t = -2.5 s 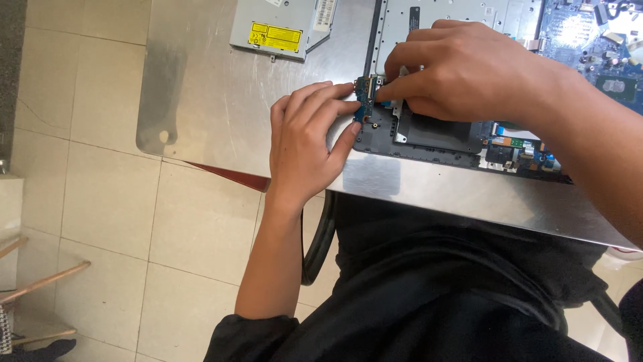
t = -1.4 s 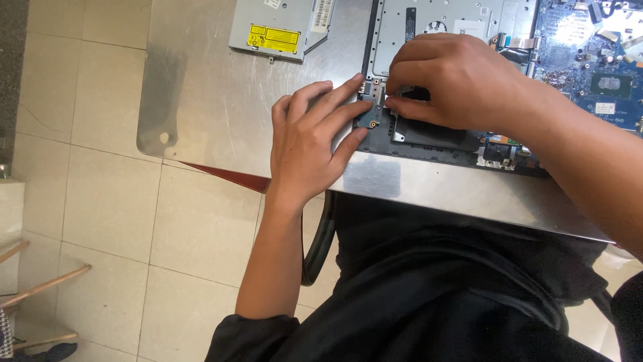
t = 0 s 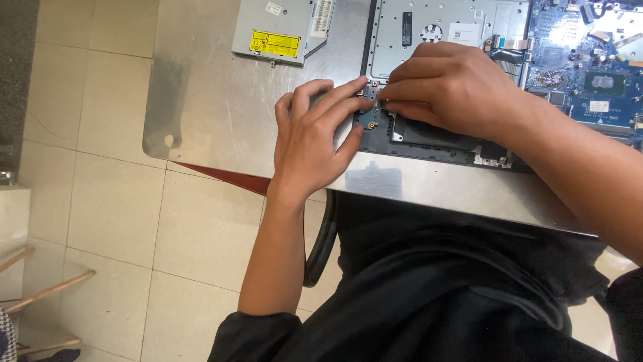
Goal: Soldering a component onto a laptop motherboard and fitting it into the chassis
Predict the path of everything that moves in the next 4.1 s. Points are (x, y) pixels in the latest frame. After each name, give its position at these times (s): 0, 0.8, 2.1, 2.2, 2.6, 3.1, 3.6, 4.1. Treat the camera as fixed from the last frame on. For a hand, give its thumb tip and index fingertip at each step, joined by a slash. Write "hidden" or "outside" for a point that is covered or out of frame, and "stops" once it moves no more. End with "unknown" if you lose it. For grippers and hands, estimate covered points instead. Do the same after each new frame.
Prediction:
left hand: (359, 126)/(369, 104) (359, 126)/(371, 103) (359, 126)/(372, 100) (359, 126)/(373, 101) (358, 126)/(375, 107) (359, 128)/(370, 95) (362, 131)/(371, 85) (368, 91)/(368, 65)
right hand: (388, 106)/(385, 98) (390, 103)/(388, 99) (397, 99)/(394, 91) (395, 95)/(397, 88) (387, 92)/(393, 88) (392, 85)/(392, 83) (390, 93)/(391, 89) (393, 94)/(394, 90)

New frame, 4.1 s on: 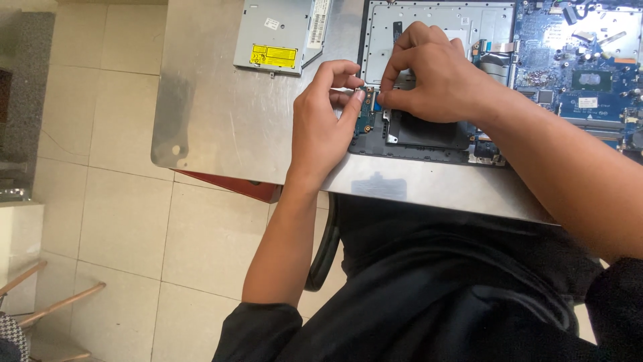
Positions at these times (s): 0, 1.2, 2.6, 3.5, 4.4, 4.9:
left hand: (358, 96)/(357, 72) (366, 101)/(359, 73) (371, 98)/(369, 84) (376, 102)/(369, 80) (355, 116)/(360, 87) (358, 116)/(361, 94)
right hand: (383, 99)/(385, 95) (385, 96)/(387, 94) (387, 97)/(388, 95) (386, 94)/(387, 94) (371, 115)/(380, 89) (373, 110)/(376, 89)

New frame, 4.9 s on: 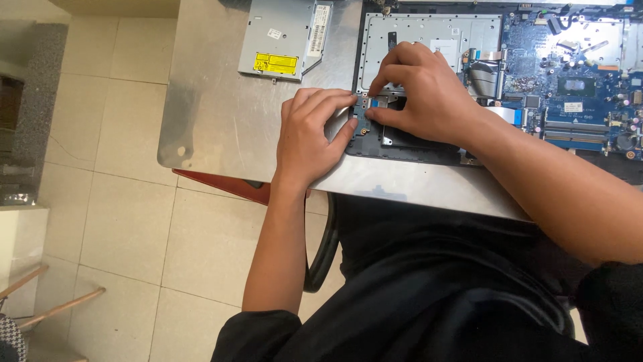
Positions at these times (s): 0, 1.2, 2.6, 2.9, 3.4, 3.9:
left hand: (354, 120)/(357, 99) (356, 113)/(356, 95) (353, 119)/(355, 108) (357, 123)/(359, 98) (356, 121)/(353, 108) (370, 131)/(374, 105)
right hand: (369, 114)/(371, 95) (369, 112)/(374, 98) (366, 120)/(377, 103) (370, 120)/(379, 106) (373, 120)/(379, 103) (531, 97)/(542, 82)

